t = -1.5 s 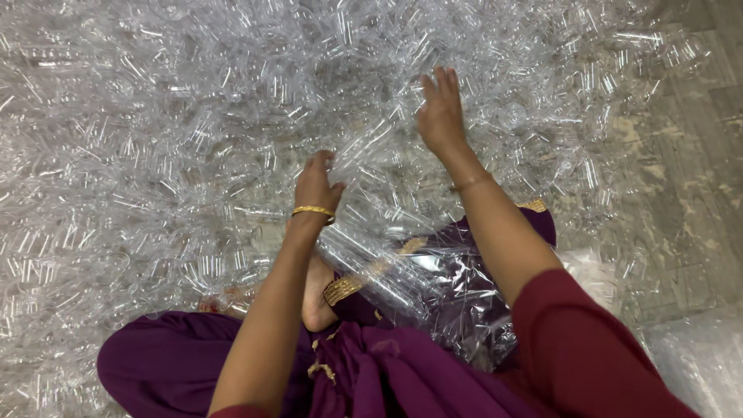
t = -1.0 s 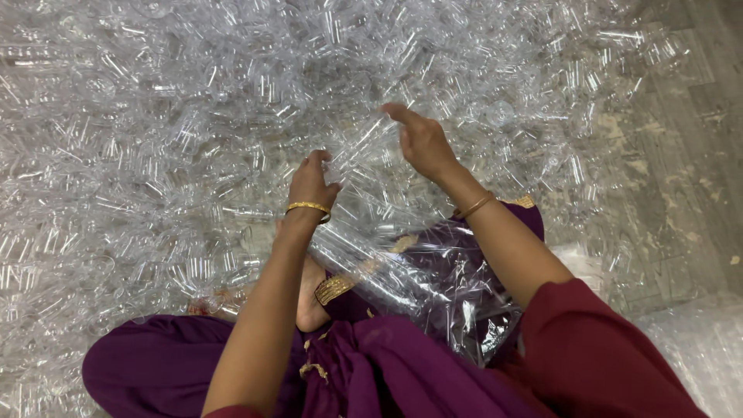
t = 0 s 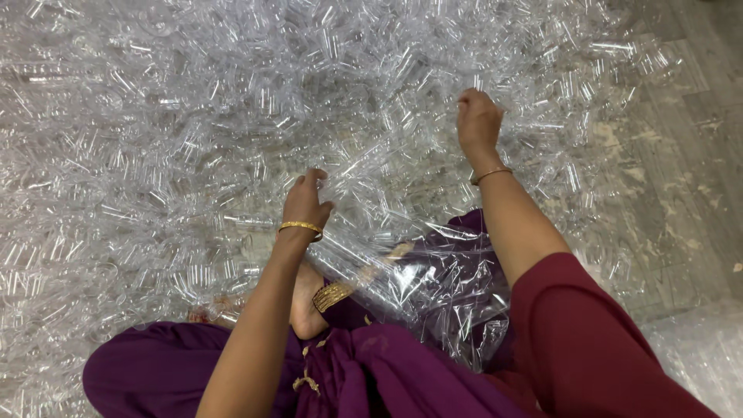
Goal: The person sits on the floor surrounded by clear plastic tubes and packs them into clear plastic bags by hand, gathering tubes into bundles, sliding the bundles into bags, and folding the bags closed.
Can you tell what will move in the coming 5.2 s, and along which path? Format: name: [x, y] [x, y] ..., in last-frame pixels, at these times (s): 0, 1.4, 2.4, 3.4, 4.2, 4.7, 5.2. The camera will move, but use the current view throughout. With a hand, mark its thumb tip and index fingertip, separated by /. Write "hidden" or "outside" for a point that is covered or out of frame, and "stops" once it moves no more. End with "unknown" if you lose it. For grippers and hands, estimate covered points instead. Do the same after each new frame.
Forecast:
bundle of clear plastic tubes: [377, 151] [344, 126] [518, 158] [446, 251] hidden hidden hidden
left hand: [332, 205]/[323, 175] [340, 192]/[323, 164] [488, 260]/[479, 234] [539, 323]/[542, 302] [479, 212]/[495, 206] [432, 204]/[463, 194] [368, 181]/[384, 161]
right hand: [458, 105]/[456, 93] [426, 150]/[406, 136] [515, 235]/[539, 206] [540, 342]/[557, 319] [624, 279]/[634, 279] [566, 178]/[589, 180] [432, 131]/[444, 107]

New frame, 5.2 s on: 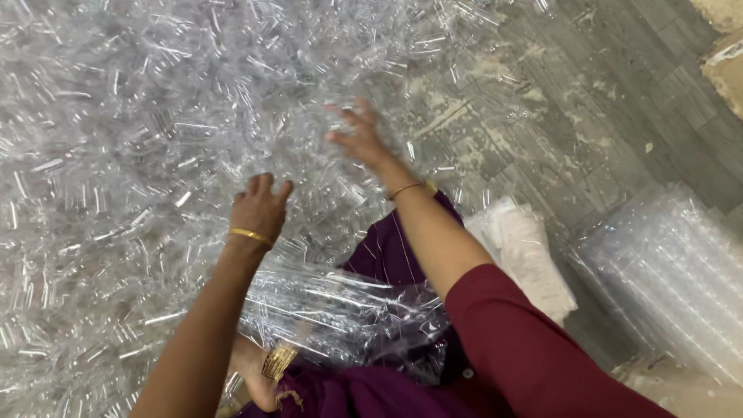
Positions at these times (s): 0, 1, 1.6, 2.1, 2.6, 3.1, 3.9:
bundle of clear plastic tubes: hidden hidden hidden hidden hidden [256, 261] [238, 282]
left hand: [281, 208]/[289, 181] [212, 250]/[175, 235] [229, 267]/[187, 250] [232, 265]/[190, 248] [226, 273]/[209, 254] [243, 263]/[243, 239] [205, 272]/[234, 251]
right hand: [321, 134]/[324, 101] [397, 170]/[393, 128] [397, 120]/[404, 92] [359, 116]/[372, 89] [309, 187]/[285, 147] [275, 238]/[227, 227] [259, 201]/[268, 192]

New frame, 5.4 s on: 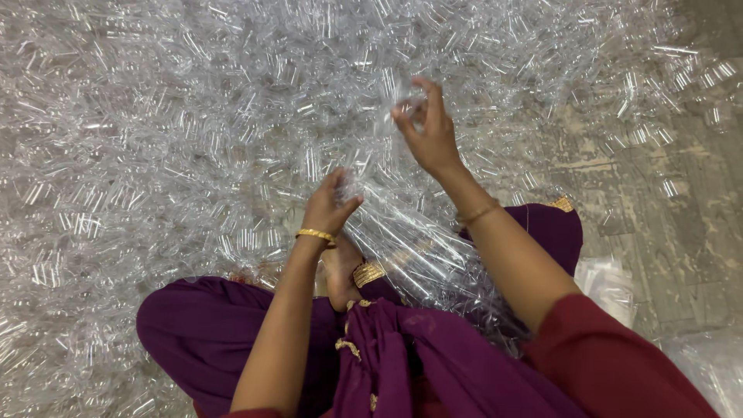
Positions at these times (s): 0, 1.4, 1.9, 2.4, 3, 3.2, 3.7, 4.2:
bundle of clear plastic tubes: [366, 157] [349, 164] [373, 154] [331, 83] [392, 128] [410, 133] [608, 164] [560, 290]
left hand: [364, 199]/[344, 168] [324, 214]/[313, 183] [350, 210]/[337, 179] [379, 159]/[358, 135] [412, 174]/[404, 155] [410, 170]/[413, 149] [550, 334]/[549, 305] [547, 261]/[558, 250]
right hand: [392, 119]/[409, 88] [415, 105]/[411, 101] [420, 128]/[414, 127] [393, 196]/[390, 167] [425, 218]/[430, 184] [437, 216]/[443, 182] [594, 244]/[631, 218] [607, 349]/[632, 326]

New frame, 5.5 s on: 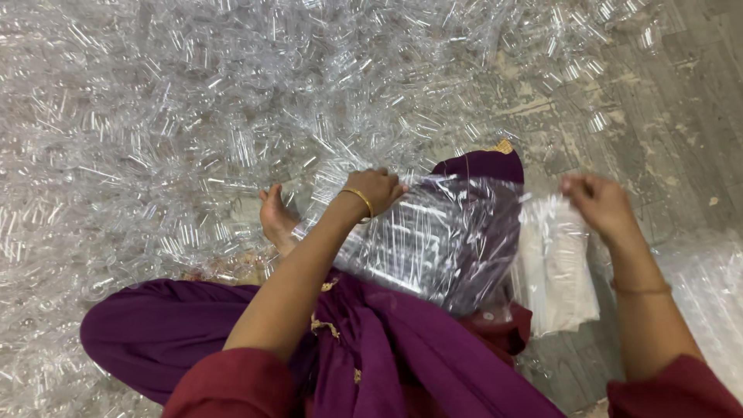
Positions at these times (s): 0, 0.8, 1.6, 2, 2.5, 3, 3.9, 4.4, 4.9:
clear plastic bag of tubes: [412, 238] [388, 226] stops
bundle of clear plastic tubes: hidden [357, 144] [343, 148] [337, 154] [343, 146] [326, 151] [326, 145] [302, 123] [336, 128]
left hand: [406, 187]/[392, 189] [377, 155]/[360, 128] [358, 155]/[340, 130] [353, 160]/[331, 139] [356, 154]/[335, 125] [309, 134]/[326, 131] [297, 130]/[322, 118] [305, 158]/[273, 116] [309, 179]/[303, 140]
right hand: [560, 183]/[558, 178] [395, 106]/[399, 115] [356, 126]/[354, 131] [363, 103]/[371, 100] [342, 116]/[348, 125] [373, 88]/[374, 75] [357, 80]/[359, 65] [334, 119]/[323, 86] [365, 97]/[353, 92]

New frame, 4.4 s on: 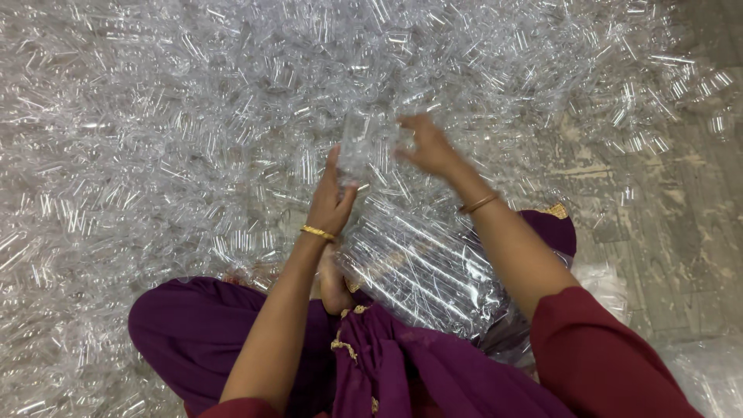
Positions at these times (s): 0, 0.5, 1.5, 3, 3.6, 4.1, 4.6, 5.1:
clear plastic bag of tubes: [427, 269] [427, 269] [427, 269] [427, 269] [449, 278] [484, 272] [487, 266] [523, 269]
bundle of clear plastic tubes: [362, 151] [392, 161] [435, 160] [548, 126] [606, 310] [525, 256] hidden hidden
left hand: [358, 185]/[337, 142] [355, 204]/[358, 167] [383, 208]/[381, 169] [507, 215]/[495, 210] [540, 270]/[542, 264] [634, 370]/[667, 338] [649, 362]/[666, 344] [491, 321]/[500, 304]
right hand: [392, 152]/[388, 120] [427, 137]/[416, 130] [509, 124]/[462, 131] [527, 200]/[553, 175] [622, 354]/[653, 335] [598, 341]/[628, 329] [630, 303]/[636, 291] [688, 223]/[673, 221]

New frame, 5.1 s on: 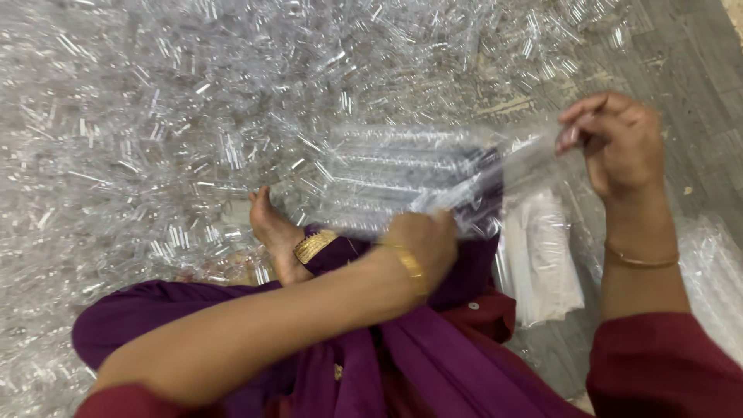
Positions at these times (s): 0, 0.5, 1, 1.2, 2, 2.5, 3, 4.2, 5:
clear plastic bag of tubes: [424, 180] [417, 138] [257, 266] [240, 264] [282, 103] [397, 144] [464, 256] [435, 248] [650, 217]
left hand: [435, 253]/[442, 236] [294, 209]/[259, 202] [273, 157]/[240, 142] [227, 156]/[202, 141] [107, 139]/[81, 135] [229, 151]/[205, 152] [369, 199]/[369, 206] [393, 212]/[384, 218] [603, 238]/[619, 194]
right hand: [587, 122]/[574, 122] [710, 93]/[703, 59] [419, 128]/[397, 76] [313, 100]/[286, 55] [386, 9]/[377, 14] [632, 93]/[644, 65] [575, 246]/[555, 215] [495, 203]/[508, 188] [661, 245]/[672, 255]

